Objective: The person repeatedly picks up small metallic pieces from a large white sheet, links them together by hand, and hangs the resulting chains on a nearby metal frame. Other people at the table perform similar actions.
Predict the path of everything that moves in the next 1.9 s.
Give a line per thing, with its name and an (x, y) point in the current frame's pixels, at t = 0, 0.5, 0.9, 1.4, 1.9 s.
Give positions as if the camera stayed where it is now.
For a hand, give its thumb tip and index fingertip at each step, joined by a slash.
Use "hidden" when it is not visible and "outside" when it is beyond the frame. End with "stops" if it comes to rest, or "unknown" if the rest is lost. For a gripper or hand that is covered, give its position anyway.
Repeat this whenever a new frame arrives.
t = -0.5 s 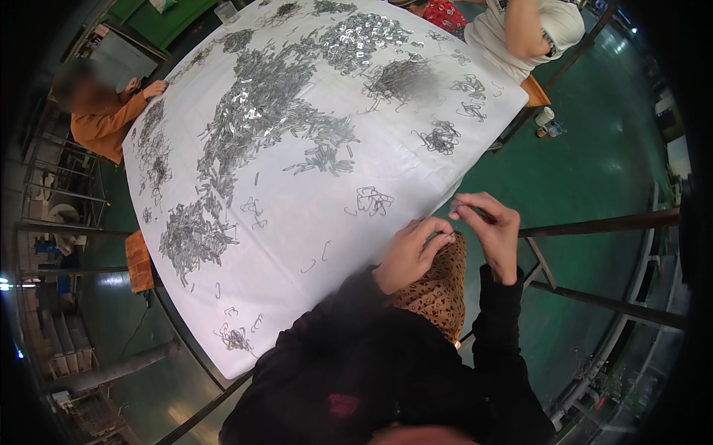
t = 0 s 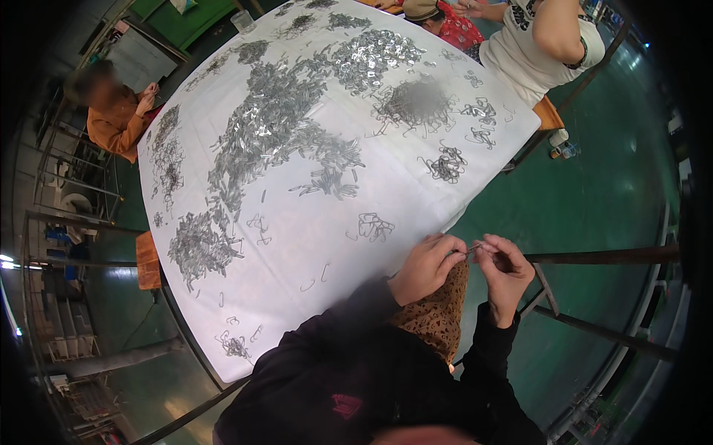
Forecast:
small metal hook and clip assembly: (474, 247) (482, 257) (477, 263) (468, 262) (460, 261)
small metal wire hook: hidden hidden (373, 130) (431, 211) (454, 258)
left hand: (462, 258)/(460, 250) (370, 141)/(367, 141) (369, 136)/(367, 135) (426, 213)/(430, 209) (451, 263)/(453, 256)
right hand: (479, 252)/(485, 238) (493, 252)/(495, 246) (482, 262)/(485, 255) (472, 263)/(473, 256) (460, 265)/(461, 257)

